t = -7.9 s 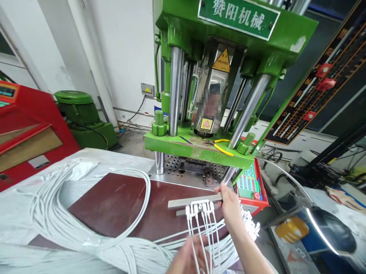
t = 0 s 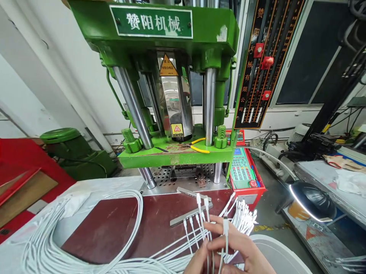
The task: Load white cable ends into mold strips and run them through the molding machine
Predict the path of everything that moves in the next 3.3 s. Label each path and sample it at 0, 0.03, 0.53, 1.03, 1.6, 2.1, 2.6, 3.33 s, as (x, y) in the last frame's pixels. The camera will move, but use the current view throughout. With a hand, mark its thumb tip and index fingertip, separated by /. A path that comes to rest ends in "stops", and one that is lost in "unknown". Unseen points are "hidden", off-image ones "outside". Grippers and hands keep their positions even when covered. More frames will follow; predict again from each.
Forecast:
bunch of white cables with molded connectors: (214, 240) (215, 240) (207, 234) (201, 227) (171, 209) (189, 215) (191, 218) hidden
right hand: outside/(208, 247) outside/(207, 244) (218, 254)/(216, 208) (216, 244)/(213, 214) (199, 221)/(195, 208) (193, 210)/(195, 219) (198, 213)/(197, 215) (197, 211)/(194, 209)

